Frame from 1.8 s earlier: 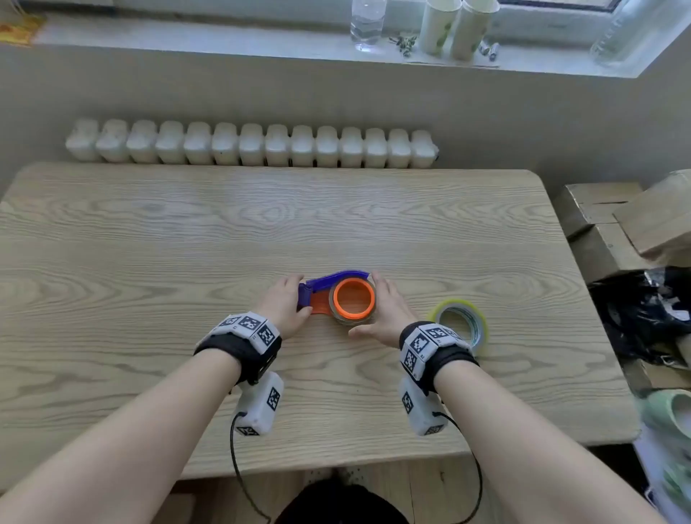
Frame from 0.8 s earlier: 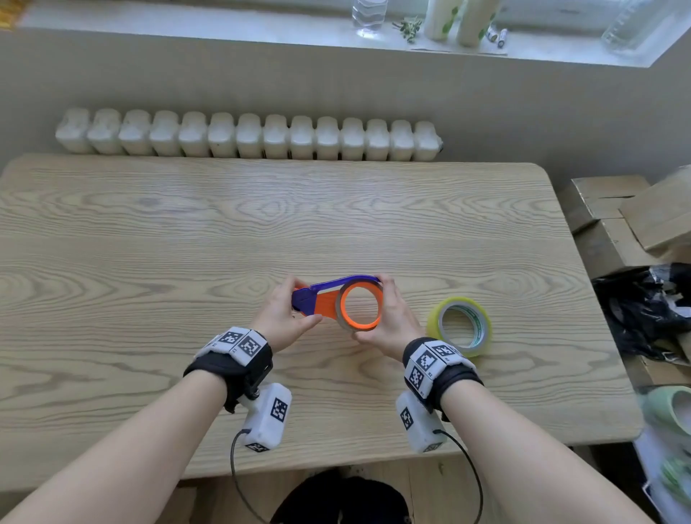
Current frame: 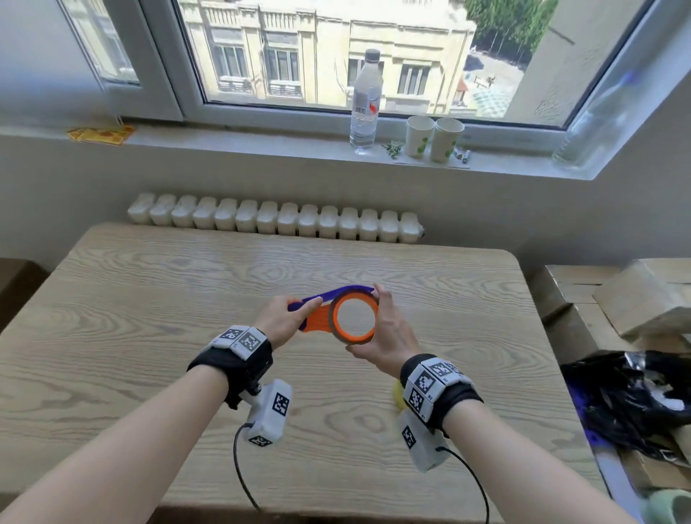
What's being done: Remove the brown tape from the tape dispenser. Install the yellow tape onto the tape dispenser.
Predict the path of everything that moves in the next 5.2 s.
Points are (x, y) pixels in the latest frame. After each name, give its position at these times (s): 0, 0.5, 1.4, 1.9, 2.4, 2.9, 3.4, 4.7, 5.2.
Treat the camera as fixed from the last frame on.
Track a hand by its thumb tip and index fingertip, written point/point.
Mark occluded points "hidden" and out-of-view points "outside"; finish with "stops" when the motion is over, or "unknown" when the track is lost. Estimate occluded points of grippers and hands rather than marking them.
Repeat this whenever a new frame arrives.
orange and purple tape dispenser: (334, 311) (324, 301) (252, 317) (265, 325) (308, 330) (324, 343) (325, 338) (330, 311) (332, 314)
brown tape roll: (354, 318) (346, 310) (345, 335) (328, 353) stops
yellow tape roll: (401, 395) (401, 395) (401, 395) (401, 395) (401, 395) (422, 382) (417, 349) (346, 321) (341, 329)
left hand: (322, 296)/(307, 324) (309, 287)/(311, 296) (230, 308)/(237, 309) (243, 317)/(248, 317) (288, 320)/(293, 321) (305, 332)/(309, 333) (306, 325)/(308, 324) (313, 298)/(319, 294) (318, 289)/(324, 296)
right hand: (348, 347)/(375, 281) (339, 340)/(363, 281) (330, 357)/(359, 319) (318, 377)/(344, 335) (380, 390)/(412, 345) (399, 405)/(437, 363) (398, 374)/(435, 327) (340, 353)/(364, 287) (356, 319)/(374, 283)

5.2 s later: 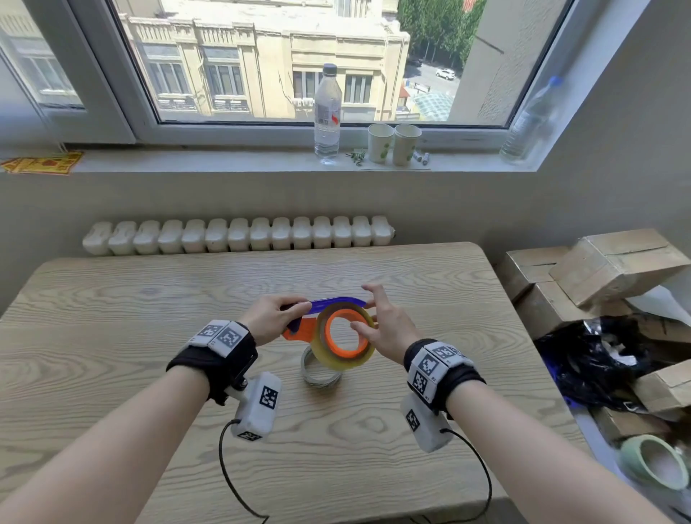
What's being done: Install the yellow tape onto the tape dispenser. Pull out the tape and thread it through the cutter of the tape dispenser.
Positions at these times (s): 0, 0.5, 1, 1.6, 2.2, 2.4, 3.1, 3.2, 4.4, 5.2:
orange and purple tape dispenser: (326, 322) (328, 316) (332, 273) (341, 249) (339, 247) (343, 249) (342, 253) (341, 254) (342, 256) (336, 252)
yellow tape roll: (342, 335) (337, 339) (325, 302) (335, 278) (337, 275) (343, 279) (341, 284) (338, 287) (339, 291) (332, 286)
left hand: (309, 300)/(315, 306) (309, 277)/(311, 285) (321, 283)/(331, 294) (338, 283)/(346, 265) (333, 263)/(346, 260) (340, 282)/(345, 265) (338, 294)/(345, 270) (341, 288)/(348, 271) (340, 311)/(348, 274) (332, 306)/(339, 270)
right hand: (350, 324)/(362, 287) (353, 327)/(353, 317) (347, 306)/(347, 298) (358, 261)/(366, 266) (340, 282)/(329, 264) (343, 266)/(332, 266) (346, 266)/(335, 272) (344, 275)/(335, 274) (344, 277)/(342, 273) (341, 271)/(336, 271)

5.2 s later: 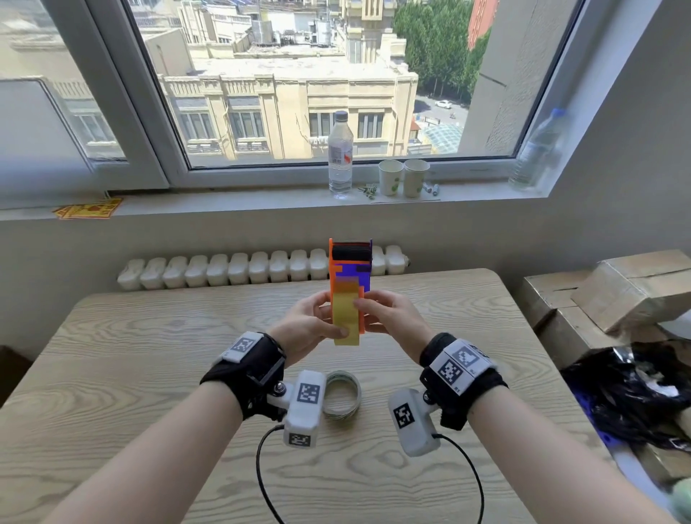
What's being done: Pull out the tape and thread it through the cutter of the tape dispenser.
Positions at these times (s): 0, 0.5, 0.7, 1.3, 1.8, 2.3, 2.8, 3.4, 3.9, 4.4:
left hand: (347, 334)/(352, 299) (345, 336)/(351, 302) (349, 317)/(354, 305) (344, 341)/(349, 307) (349, 336)/(353, 303) (352, 334)/(355, 300) stops
right hand: (354, 300)/(350, 300) (352, 314)/(349, 303) (352, 311)/(349, 305) (351, 312)/(345, 306) (358, 305)/(348, 303) (359, 299)/(350, 300) (361, 299)/(350, 300) (362, 297)/(352, 295) (354, 303)/(350, 301) (356, 302)/(358, 294)

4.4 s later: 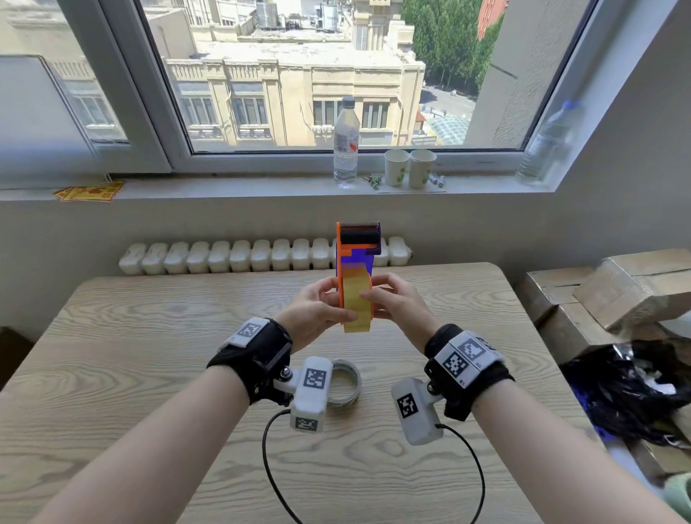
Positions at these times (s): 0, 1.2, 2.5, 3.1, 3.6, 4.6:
orange and purple tape dispenser: (356, 267) (355, 283) (358, 295) (362, 302) (360, 300) (350, 302)
yellow tape roll: (356, 299) (353, 317) (352, 328) (356, 339) (350, 336) (330, 330)
left hand: (354, 319)/(358, 288) (356, 326)/(357, 300) (360, 329)/(361, 315) (361, 338)/(365, 326) (355, 334)/(359, 324) (341, 302)/(336, 316)
right hand: (360, 292)/(362, 284) (359, 300)/(357, 288) (362, 307)/(354, 292) (367, 303)/(361, 290) (367, 304)/(366, 285) (361, 297)/(375, 276)

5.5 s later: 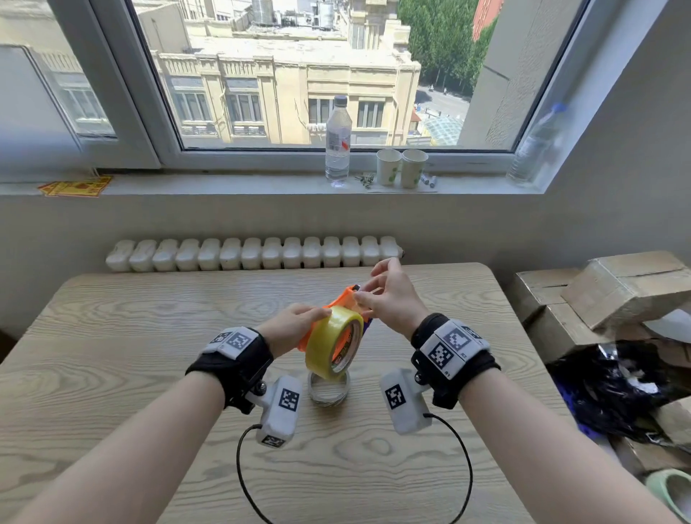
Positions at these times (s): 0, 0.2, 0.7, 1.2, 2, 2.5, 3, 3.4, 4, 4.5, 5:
yellow tape roll: (334, 341) (331, 337) (328, 332) (322, 332) (313, 335) (316, 333) (311, 333) (305, 326) (314, 328) (311, 331) (308, 328)
left hand: (335, 309)/(333, 327) (332, 297)/(333, 325) (344, 334)/(343, 325) (337, 318)/(335, 320) (326, 317)/(320, 330) (332, 312)/(327, 321) (329, 316)/(324, 323) (325, 311)/(319, 319) (328, 311)/(322, 320) (323, 311)/(321, 317) (314, 302)/(317, 306)
right hand: (353, 296)/(368, 273) (339, 323)/(357, 283) (363, 299)/(376, 276) (371, 288)/(391, 268) (378, 297)/(400, 281) (380, 293)/(402, 278) (379, 302)/(402, 280) (374, 293)/(399, 272) (377, 285)/(397, 272) (382, 273)/(392, 278) (384, 270)/(366, 291)

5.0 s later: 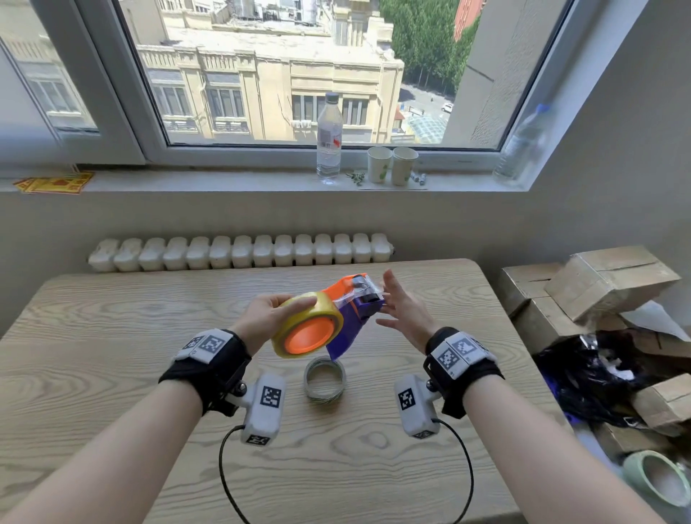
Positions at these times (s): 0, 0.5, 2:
orange and purple tape dispenser: (342, 312) (353, 295) (388, 341)
yellow tape roll: (308, 325) (328, 313) (380, 359)
left hand: (315, 299)/(316, 303) (332, 283)/(334, 297) (364, 354)/(366, 349)
right hand: (383, 266)/(364, 287) (339, 316)/(344, 304) (389, 355)/(399, 358)

